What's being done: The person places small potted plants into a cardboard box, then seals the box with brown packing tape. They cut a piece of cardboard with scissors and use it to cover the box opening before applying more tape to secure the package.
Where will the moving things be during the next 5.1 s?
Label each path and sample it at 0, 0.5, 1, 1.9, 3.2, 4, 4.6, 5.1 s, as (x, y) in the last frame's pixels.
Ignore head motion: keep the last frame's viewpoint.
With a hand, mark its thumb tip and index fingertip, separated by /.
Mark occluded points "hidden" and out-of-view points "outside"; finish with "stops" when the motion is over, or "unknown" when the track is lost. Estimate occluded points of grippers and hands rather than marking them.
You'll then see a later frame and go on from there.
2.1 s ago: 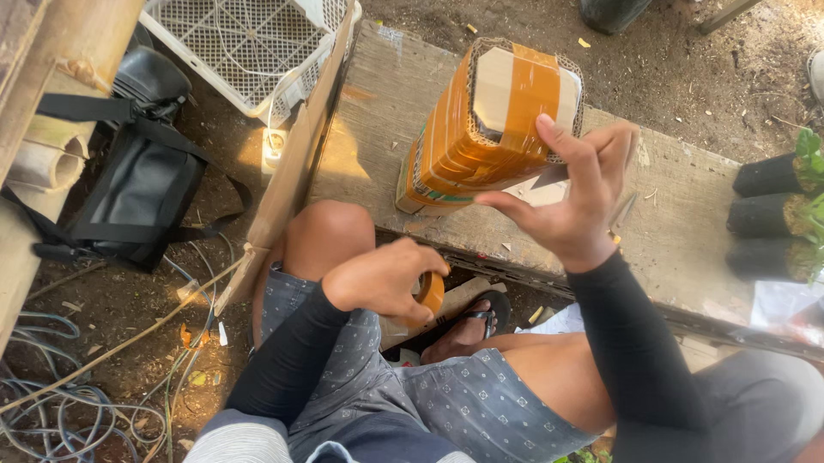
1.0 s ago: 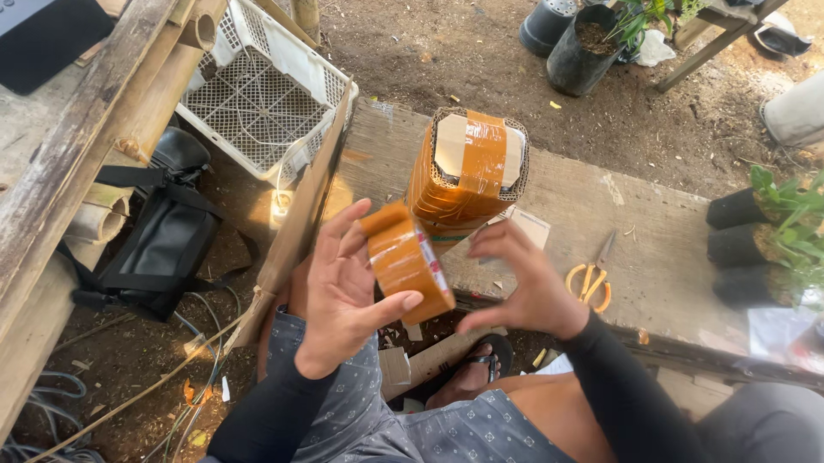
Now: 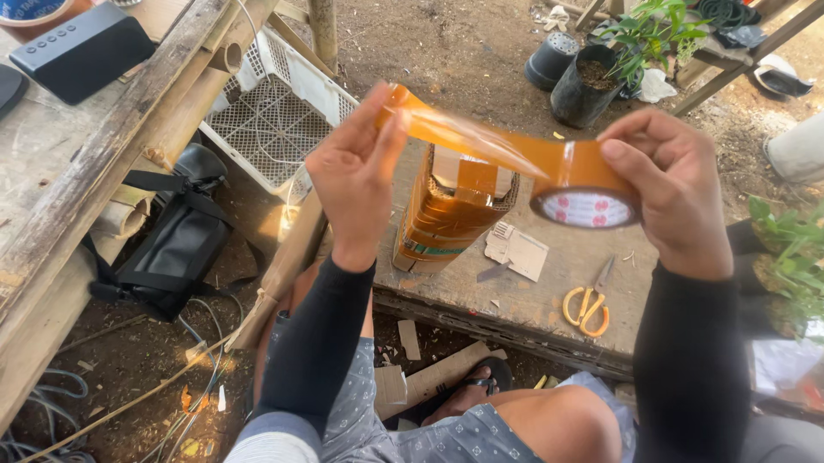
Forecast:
roll of brown packing tape: (586, 188) (558, 185) (566, 202) (555, 213) (559, 214) (572, 212) stops
left hand: (394, 121)/(379, 91) (386, 117)/(360, 81) (399, 128)/(382, 91) (427, 70)/(411, 27) (394, 131)/(375, 112) (417, 119)/(421, 172) (429, 110)/(418, 136) (415, 99)/(408, 130)
right hand: (608, 145)/(601, 145) (573, 144)/(575, 143) (576, 162)/(579, 156) (578, 171)/(560, 185) (580, 173)/(561, 184) (593, 172)/(576, 182) (597, 166)/(579, 180) (603, 164)/(587, 178)

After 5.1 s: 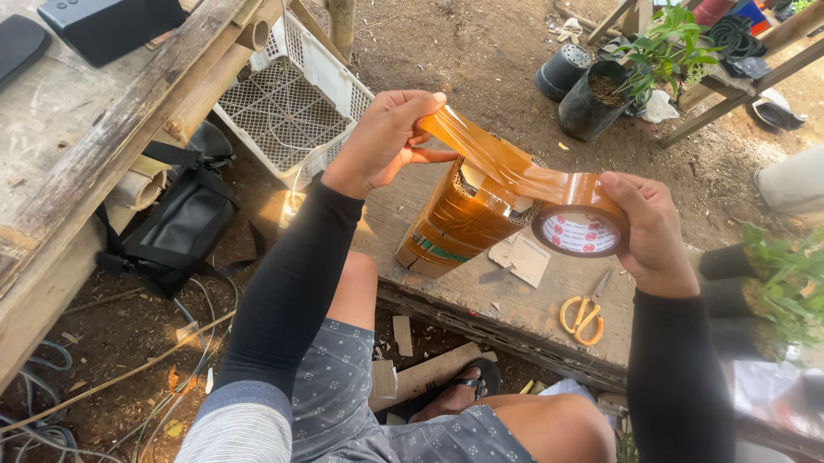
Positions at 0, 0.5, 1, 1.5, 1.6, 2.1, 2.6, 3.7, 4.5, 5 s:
tape-wrapped cardboard box: (466, 212) (466, 212) (466, 212) (466, 212) (466, 212) (466, 212) (466, 212) (456, 213) (460, 220) (476, 193)
roll of brown packing tape: (579, 217) (584, 220) (576, 226) (572, 229) (575, 227) (580, 222) (583, 227) (548, 243) (521, 269) (493, 294)
left hand: (439, 96)/(429, 127) (435, 100)/(433, 127) (429, 109)/(431, 131) (438, 106)/(443, 136) (433, 116)/(447, 137) (444, 126)/(426, 149) (447, 147)/(438, 168) (466, 234)/(407, 162) (471, 266)/(494, 200) (488, 254)/(533, 196)
right hand: (614, 178)/(596, 190) (618, 184)/(596, 192) (604, 191)/(582, 197) (602, 194)/(581, 201) (606, 192)/(585, 199) (614, 188)/(594, 195) (618, 194)/(603, 209) (591, 220)/(578, 228) (534, 255)/(531, 276) (527, 278)/(512, 289)

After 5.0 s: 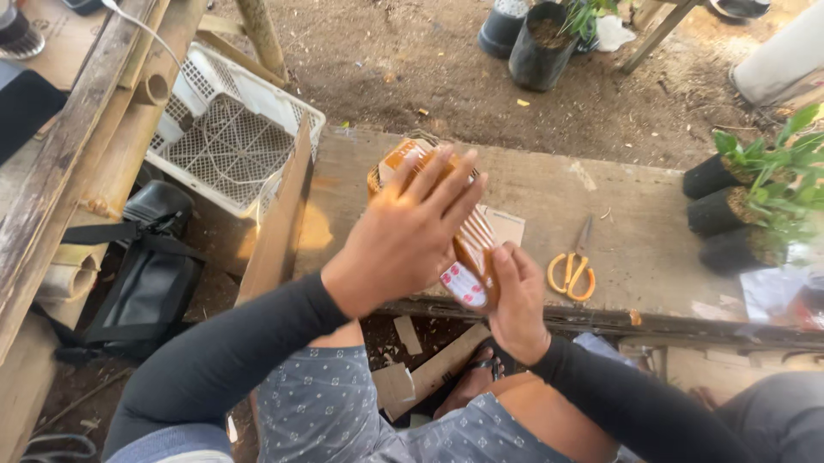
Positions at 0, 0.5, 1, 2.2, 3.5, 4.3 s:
tape-wrapped cardboard box: (415, 186) (415, 190) (407, 178) (427, 193) (441, 196) (405, 215)
roll of brown packing tape: (471, 277) (443, 287) (434, 276) (458, 292) (449, 367) (439, 377)
thin metal cutter blade: hidden hidden hidden (476, 255) (511, 266) (511, 266)
left hand: (449, 242)/(476, 172) (421, 261)/(474, 203) (402, 245)/(454, 201) (471, 327)/(454, 267) (447, 390)/(451, 335) (433, 403)/(448, 350)
right hand: (500, 252)/(489, 266) (457, 272)/(441, 265) (471, 238)/(447, 253) (490, 260)/(479, 256) (442, 258)/(476, 139) (402, 205)/(415, 82)

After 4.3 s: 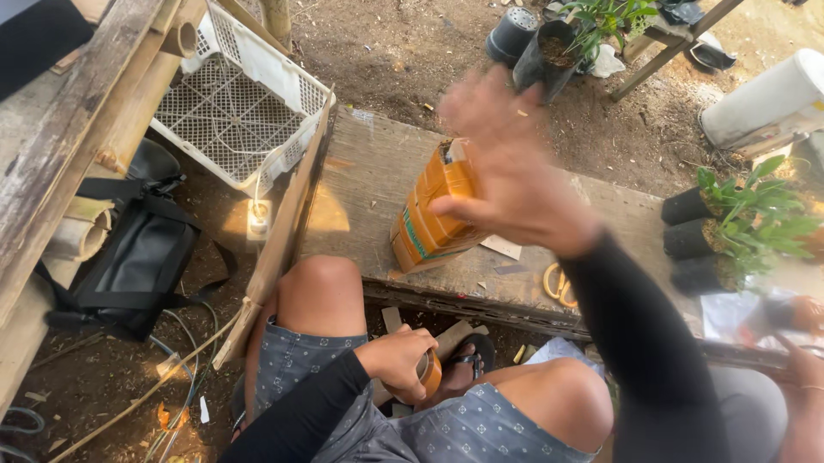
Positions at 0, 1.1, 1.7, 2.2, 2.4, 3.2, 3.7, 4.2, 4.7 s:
tape-wrapped cardboard box: (438, 208) (391, 206) (380, 190) (380, 190) (380, 190) (380, 190) (381, 187) (378, 189) (387, 215)
roll of brown packing tape: (424, 372) (422, 353) (423, 298) (435, 232) (447, 242) (450, 226) (447, 230) (444, 231) (467, 258)
small cardboard scrap: (502, 246) (502, 246) (524, 247) (542, 243) stops
left hand: (417, 397)/(433, 346) (425, 371)/(440, 314) (424, 316)/(414, 256) (424, 183)/(408, 157) (429, 132)/(415, 109) (422, 146)/(417, 106) (411, 221)/(438, 149) (409, 211)/(439, 151) (429, 224)/(444, 179)
right hand: (442, 198)/(463, 77) (461, 237)/(464, 174) (495, 260)/(499, 202) (427, 271)/(441, 229) (445, 230)/(431, 232) (453, 221)/(442, 221) (449, 226)/(437, 227) (449, 226)/(436, 229) (464, 263)/(459, 245)

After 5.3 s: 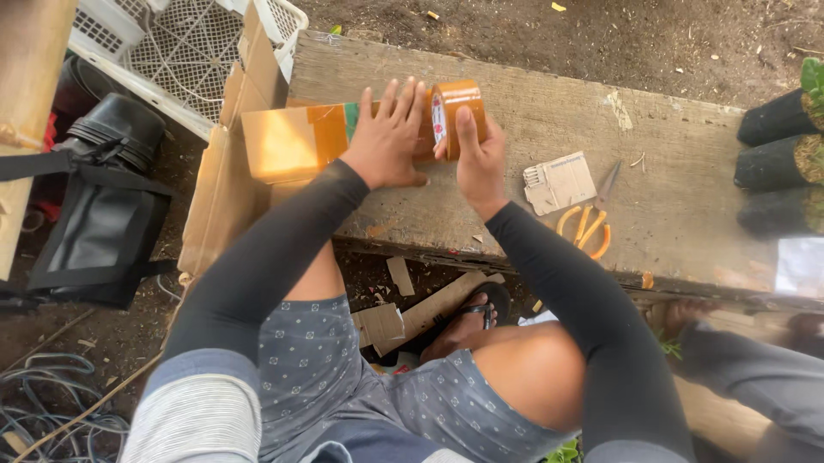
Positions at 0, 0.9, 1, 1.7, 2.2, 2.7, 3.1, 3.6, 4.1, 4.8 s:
tape-wrapped cardboard box: (350, 135) (361, 116) (360, 115) (370, 162) (372, 151) (367, 151) (375, 135) (372, 125) (372, 119) (369, 147)
roll of brown packing tape: (457, 118) (460, 159) (459, 160) (465, 192) (472, 168) (472, 157) (472, 140) (467, 119) (459, 185) (469, 132)
left hand: (426, 173)/(423, 77) (449, 141)/(425, 51) (447, 140)/(423, 52) (449, 164)/(425, 141) (452, 140)/(442, 122) (453, 135)/(458, 95) (448, 179)/(434, 89) (434, 170)/(437, 71) (435, 156)/(424, 89) (443, 187)/(430, 98)
right hand: (467, 114)/(445, 110) (469, 134)/(459, 142) (468, 138)/(456, 144) (479, 165)/(464, 176) (472, 153)/(468, 151) (475, 138)/(469, 137) (475, 133)/(470, 122) (495, 83)/(474, 101) (472, 158)/(457, 168) (478, 115)/(463, 115)

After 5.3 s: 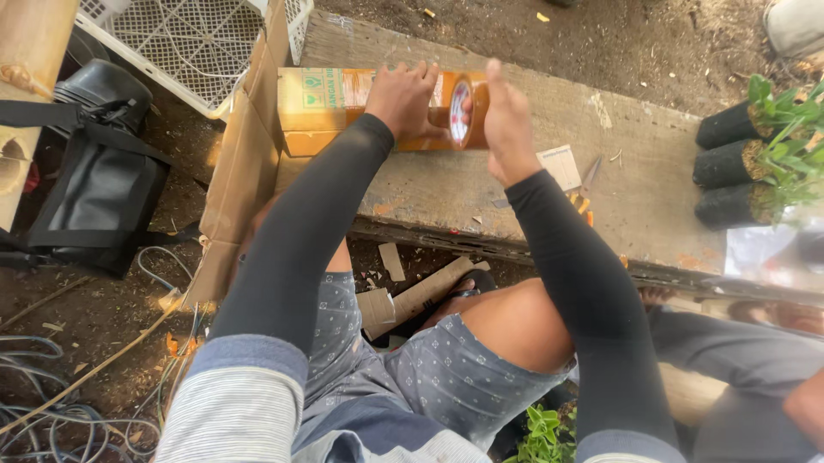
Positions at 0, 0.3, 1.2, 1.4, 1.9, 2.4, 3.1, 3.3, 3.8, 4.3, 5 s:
tape-wrapped cardboard box: (384, 111) (383, 106) (377, 135) (379, 135) (379, 135) (379, 135) (379, 135) (379, 135) (382, 135) (385, 139) (386, 127)
roll of brown packing tape: (471, 112) (460, 166) (451, 227) (455, 226) (455, 229) (459, 233) (461, 231) (460, 230) (464, 233) (436, 306) (448, 261)
thin metal cutter blade: (509, 202) (509, 202) (509, 202) (509, 202) (502, 204) (509, 199) (485, 197) (478, 196) (502, 205) stops
left hand: (454, 144)/(435, 56) (461, 137)/(420, 82) (438, 173)/(472, 128) (458, 237)/(448, 180) (459, 242)/(461, 185) (460, 233)/(466, 192) (466, 231)/(467, 199) (467, 231)/(467, 198) (474, 234)/(473, 206) (450, 309)/(462, 287) (465, 261)/(471, 235)
right hand: (498, 68)/(476, 98) (474, 136)/(459, 147) (451, 228)/(438, 210) (465, 252)/(444, 224) (502, 212)/(499, 197) (503, 209)/(513, 203) (482, 184)/(472, 183) (485, 191)/(485, 194) (448, 165)/(453, 109) (453, 176)/(454, 110) (469, 184)/(457, 93)

